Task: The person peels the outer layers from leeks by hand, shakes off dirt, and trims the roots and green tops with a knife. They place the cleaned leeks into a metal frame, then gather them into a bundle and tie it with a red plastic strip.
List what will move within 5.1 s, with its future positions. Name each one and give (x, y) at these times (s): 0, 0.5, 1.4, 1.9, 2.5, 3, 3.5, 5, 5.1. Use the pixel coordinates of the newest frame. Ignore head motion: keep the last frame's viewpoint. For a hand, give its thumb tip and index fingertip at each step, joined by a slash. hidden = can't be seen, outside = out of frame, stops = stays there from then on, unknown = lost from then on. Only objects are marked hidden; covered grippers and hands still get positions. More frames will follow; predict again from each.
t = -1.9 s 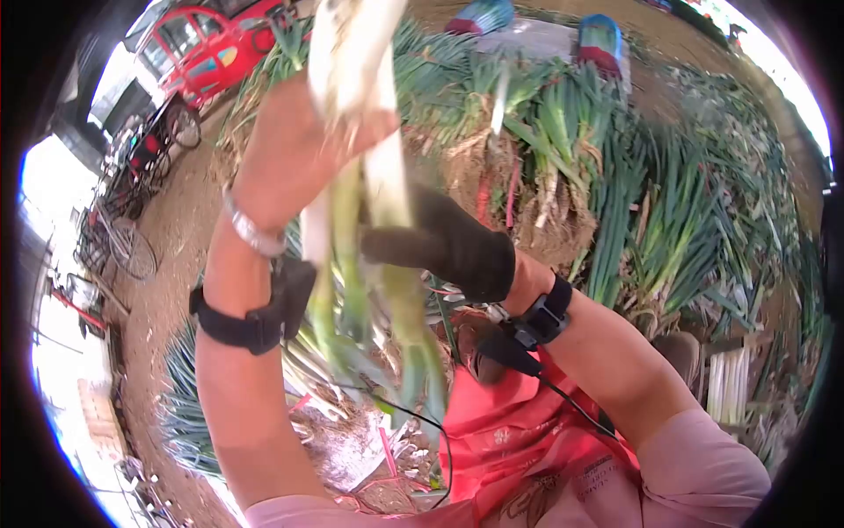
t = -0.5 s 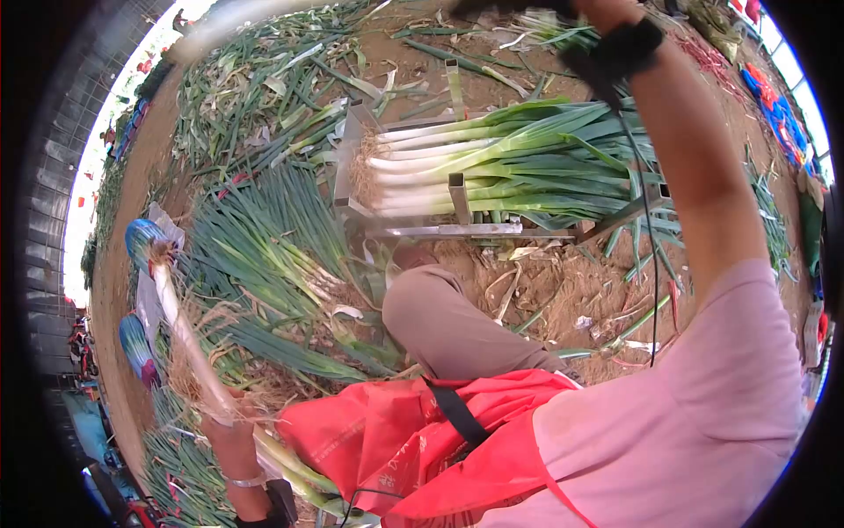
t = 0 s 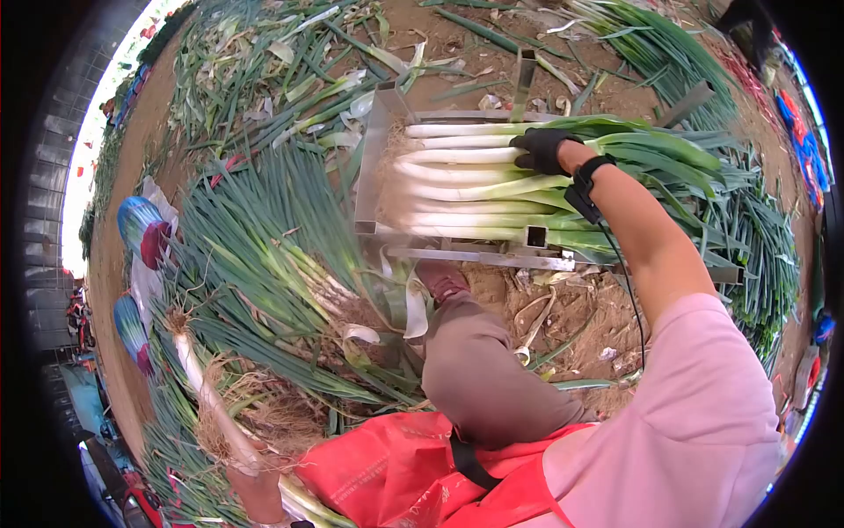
leek with white stalk: (293, 504) (281, 509) (315, 514) (164, 400) (568, 32) (538, 131) (548, 130) stops
leek with white stalk: (303, 496) (289, 492) (314, 487) outside (300, 501) (301, 456) (212, 453) hidden (794, 165)
left hand: (267, 453)/(253, 446) (254, 444)/(250, 436) outside outside (313, 503)/(304, 494) (314, 461)/(310, 458) (210, 461)/(207, 440) unknown
right hand: (520, 162)/(516, 148) (501, 122)/(491, 104) (319, 509)/(298, 504) unknown

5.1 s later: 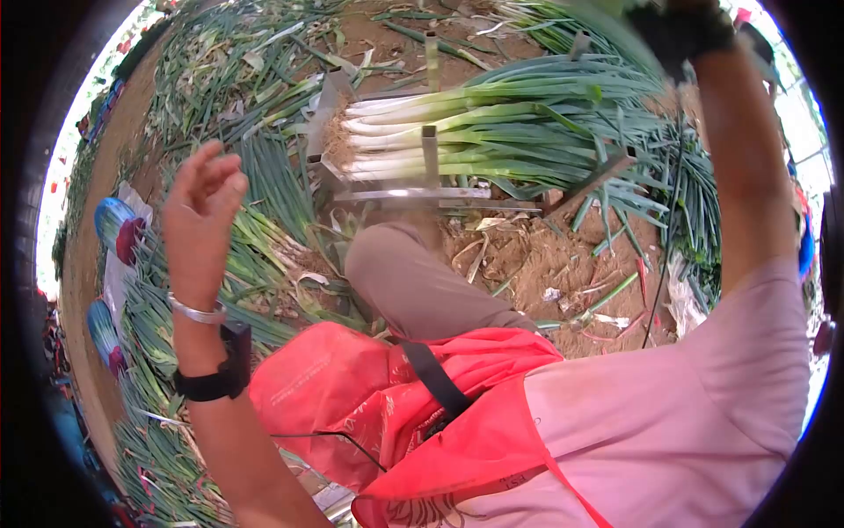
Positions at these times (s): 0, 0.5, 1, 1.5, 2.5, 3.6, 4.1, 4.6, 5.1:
leek with white stalk: (607, 18) (497, 127) (481, 144) (451, 160) (457, 161) (433, 165) hidden hidden hidden
left hand: (242, 184)/(224, 152) (335, 213)/(333, 193) (350, 180)/(350, 176) (358, 163)/(361, 159) (356, 166)/(356, 167) (290, 500)/(294, 503) (401, 502)/(408, 498) (363, 501)/(372, 499) (353, 513)/outside
right hand: (549, 27)/outside (528, 126)/(514, 114) (512, 140)/(499, 129) (476, 164)/(466, 146) (463, 144)/(478, 145) (446, 56)/(435, 46) (186, 329)/(179, 317) (216, 401)/(215, 395) (236, 411)/(237, 408)

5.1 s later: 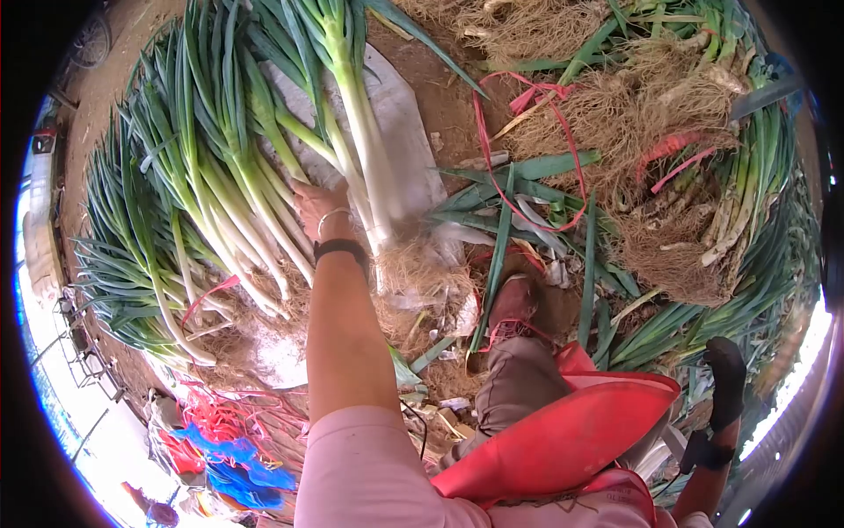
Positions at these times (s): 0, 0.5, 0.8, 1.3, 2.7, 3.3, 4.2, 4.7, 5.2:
slender leek with roots: (301, 132) (300, 136) (273, 169) (275, 177) hidden hidden outside outside outside
long leek with roots: (283, 152) (287, 147) (259, 173) (259, 185) hidden hidden outside outside outside
leek with white stalk: (255, 178) (255, 178) (247, 193) (246, 193) hidden hidden (645, 525) (680, 517) (641, 520)
left hand: (346, 180)/(290, 181) (350, 175)/(292, 176) (307, 218)/(274, 210) (318, 230)/(269, 241) unknown
right hand: (714, 356)/(712, 347) (696, 347)/(694, 335) (699, 350)/(698, 339) (696, 342)/(694, 331) unknown

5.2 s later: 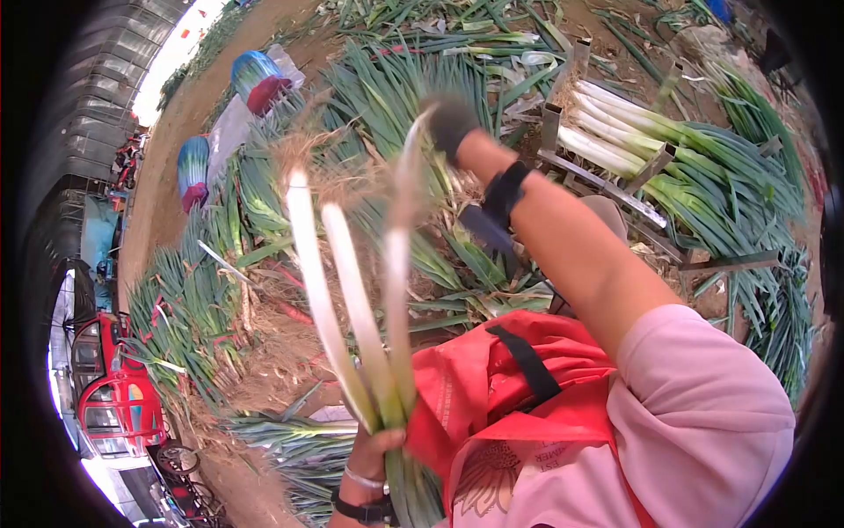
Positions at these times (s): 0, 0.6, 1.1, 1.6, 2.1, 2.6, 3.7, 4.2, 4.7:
slender leek with roots: (404, 383) (364, 362) (623, 4) (660, 118) (666, 159) (672, 151) hidden hidden hidden
long leek with roots: (356, 396) (311, 341) (261, 373) (376, 319) (397, 278) (407, 218) (486, 147) hidden (710, 76)
leek with white stalk: (382, 389) (334, 337) (272, 365) (393, 313) (404, 283) (422, 206) (373, 280) (301, 183) (418, 125)
left hand: (400, 442)/(397, 403) (347, 354)/(347, 332) (293, 381)/(257, 359) (408, 330)/(389, 303) (421, 292)/(406, 268) (428, 231)/(421, 222) (421, 288)/(398, 258) (369, 152)/(365, 152) (453, 107)/(446, 124)
right hand: (437, 122)/(437, 113) (392, 352)/(370, 332) (629, 27)/outside (743, 70)/(731, 32) (662, 170)/(654, 155) (686, 131)/(685, 120) (463, 167)/(462, 151) unknown

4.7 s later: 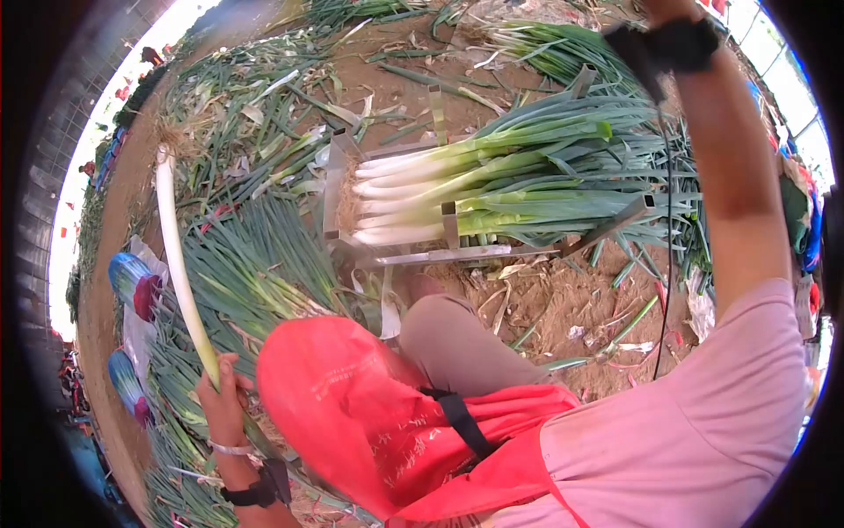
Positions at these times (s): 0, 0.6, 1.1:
long leek with roots: (431, 106) (454, 129) (457, 143)
leek with white stalk: (215, 374) (254, 283) (272, 267)
left hand: (224, 349)/(234, 352) (265, 278)/(265, 282) (277, 265)/(277, 267)
right hand: outside (457, 131)/(452, 125) (455, 145)/(456, 137)

